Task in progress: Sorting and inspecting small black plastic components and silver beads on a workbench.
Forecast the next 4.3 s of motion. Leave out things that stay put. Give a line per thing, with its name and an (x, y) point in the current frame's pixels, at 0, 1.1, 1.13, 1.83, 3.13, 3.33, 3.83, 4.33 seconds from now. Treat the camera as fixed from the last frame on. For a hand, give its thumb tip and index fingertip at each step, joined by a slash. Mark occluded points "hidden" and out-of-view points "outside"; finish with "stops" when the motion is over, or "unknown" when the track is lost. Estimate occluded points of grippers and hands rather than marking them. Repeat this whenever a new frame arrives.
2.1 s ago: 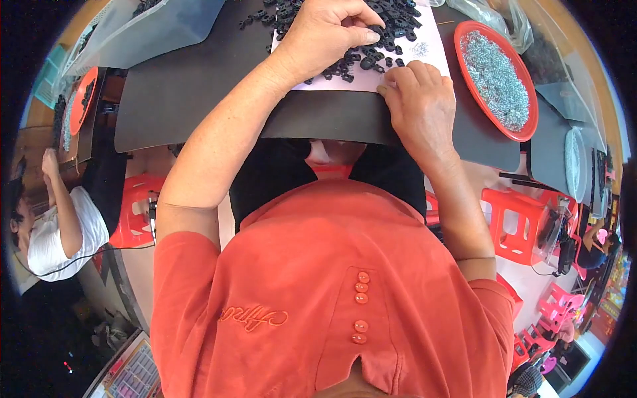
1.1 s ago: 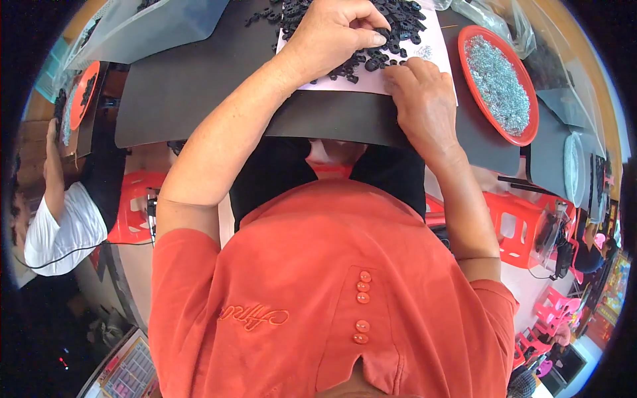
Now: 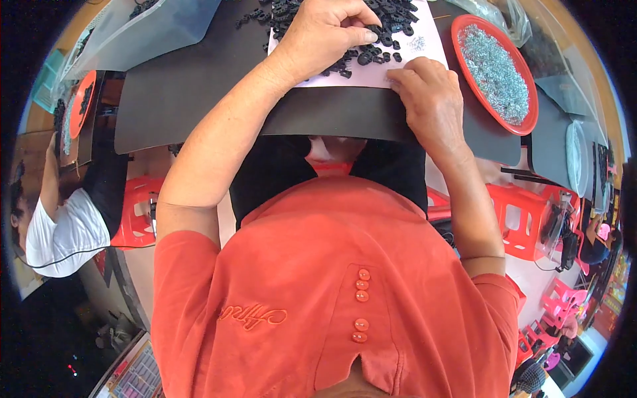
black plastic ring piece: (374, 32) (377, 29) (376, 27) outside (343, 0) outside (347, 2) (346, 8)
left hand: (367, 38)/(369, 29) (375, 34)/(376, 25) (374, 36)/(374, 28) outside (340, 3)/outside (342, 5)/outside (343, 5)/(343, 1) (343, 11)/(345, 6)
right hand: (401, 88)/(393, 76) (394, 31)/(385, 21) (392, 28)/(380, 18) outside outside outside outside (350, 2)/outside

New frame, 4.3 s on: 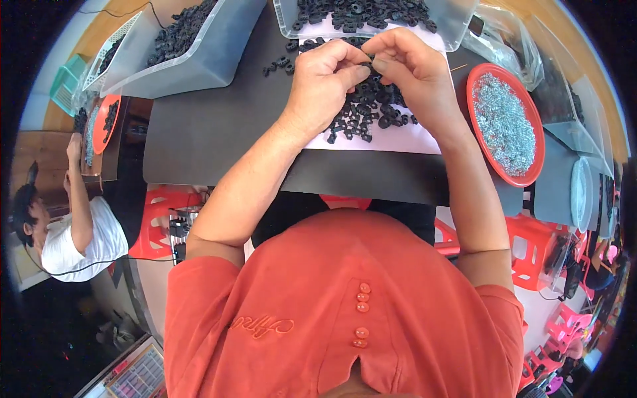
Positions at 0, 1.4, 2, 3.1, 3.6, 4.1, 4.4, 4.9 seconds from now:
black plastic ring piece: (370, 68) (368, 62) (368, 64) (365, 60) (373, 58) (374, 65) (372, 57) outside
left hand: (367, 69)/(369, 64) (362, 66)/(364, 61) (364, 70)/(362, 68) (360, 64)/(360, 62) (366, 59)/(367, 62) (371, 64)/(368, 68) (364, 55)/(364, 54) outside
right hand: (374, 62)/(367, 54) (377, 62)/(371, 55) (375, 63)/(372, 57) (372, 66)/(372, 56) (365, 71)/(376, 49) (366, 73)/(373, 55) (355, 73)/(371, 45) (345, 84)/(357, 65)

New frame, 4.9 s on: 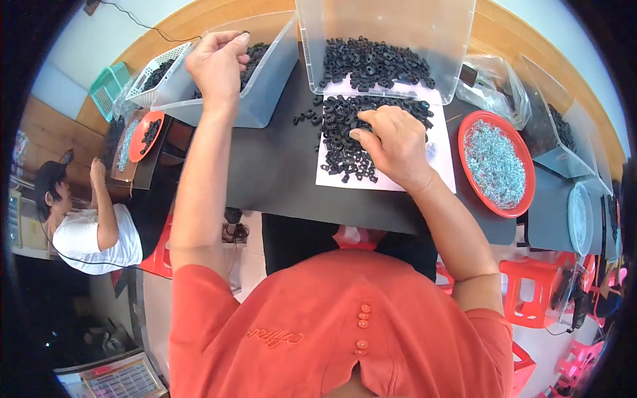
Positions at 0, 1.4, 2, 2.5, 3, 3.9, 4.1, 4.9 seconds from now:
left hand: (243, 37)/(241, 37) (274, 171)/(262, 167) (278, 170)/(267, 167) (325, 197)/(327, 181) (322, 202)/(332, 183) (327, 178)/(334, 166) (323, 173)/(329, 162) (398, 152)/(403, 142)
right hand: (357, 135)/(365, 120) (335, 220)/(344, 211) (391, 100)/(393, 96) (420, 97)/(423, 95) (430, 98)/(428, 94) (456, 87)/(454, 86) (449, 88)/(449, 90) (453, 152)/(459, 150)

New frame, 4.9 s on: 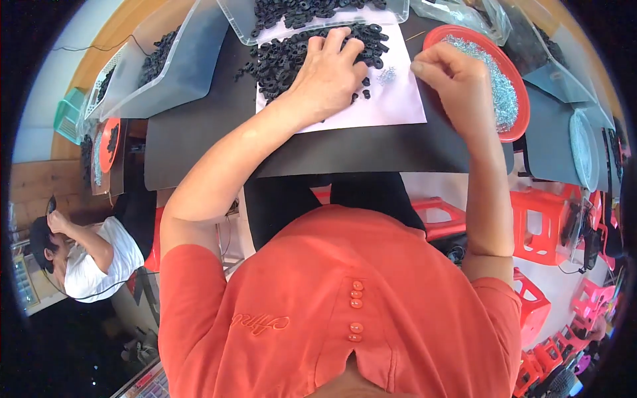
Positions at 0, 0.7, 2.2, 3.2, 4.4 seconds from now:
black plastic ring piece: hidden hidden (332, 35) (317, 29) (333, 31)
left hand: (355, 82)/(358, 70) (356, 84)/(358, 77) (322, 35)/(335, 25) (309, 29)/(316, 20) (326, 36)/(330, 38)
right hand: (416, 68)/(424, 65) (394, 81)/(393, 74) (337, 44)/(334, 30) (391, 81)/(392, 76) (399, 83)/(401, 78)

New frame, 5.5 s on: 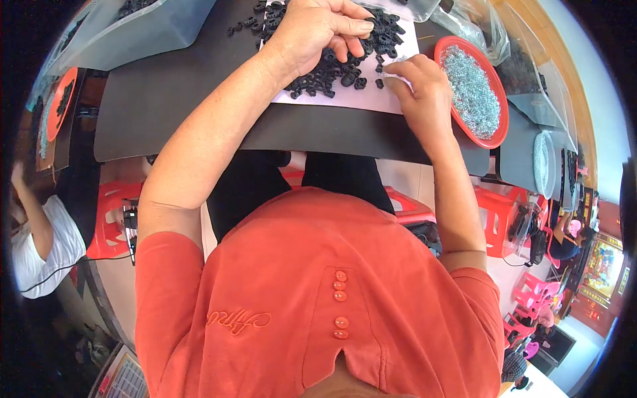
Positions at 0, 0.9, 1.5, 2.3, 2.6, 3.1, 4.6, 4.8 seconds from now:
black plastic ring piece: (369, 21) (372, 24) (373, 29) (380, 41) (381, 36) (382, 45) stops
left hand: (365, 26)/(364, 24) (368, 29)/(367, 27) (371, 33)/(369, 30) (378, 43)/(384, 36) (378, 35)/(382, 33) (382, 46)/(381, 40) (381, 48)/(373, 55) (382, 50)/(373, 55)
right hand: (393, 80)/(391, 72) (395, 79)/(395, 74) (395, 75)/(395, 73) (395, 75)/(391, 68) (394, 78)/(392, 73) (390, 51)/(385, 50) (395, 50)/(394, 31) (390, 51)/(388, 33)

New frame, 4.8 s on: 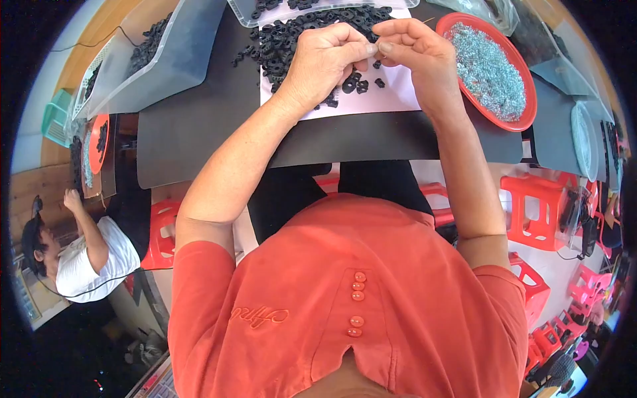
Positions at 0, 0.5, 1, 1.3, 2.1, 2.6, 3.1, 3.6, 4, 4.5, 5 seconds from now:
black plastic ring piece: (371, 46) (370, 40) (354, 30) (300, 27) hidden hidden hidden hidden hidden hidden hidden
black plastic ring piece: hidden hidden hidden hidden hidden hidden (330, 44) (325, 11) (330, 5) (309, 10) (322, 17)
small silver metal spring: (378, 45) (376, 37) (362, 24) (323, 8) hidden hidden (327, 0) (328, 2) outside (323, 6) (325, 12)
left hand: (373, 47)/(368, 54) (367, 39)/(366, 44) (348, 20)/(357, 32) outside (322, 25)/(318, 26) (337, 91)/(333, 81) (328, 49)/(328, 45) (316, 10)/(318, 9) (321, 4)/(325, 2) (307, 9)/(313, 4) (321, 19)/(321, 18)
right hand: (383, 46)/(377, 28) (382, 51)/(378, 38) (368, 25)/(363, 21) (336, 12)/(334, 8) outside outside outside (339, 0)/(335, 2) outside (336, 5)/(334, 2) (334, 13)/(330, 6)

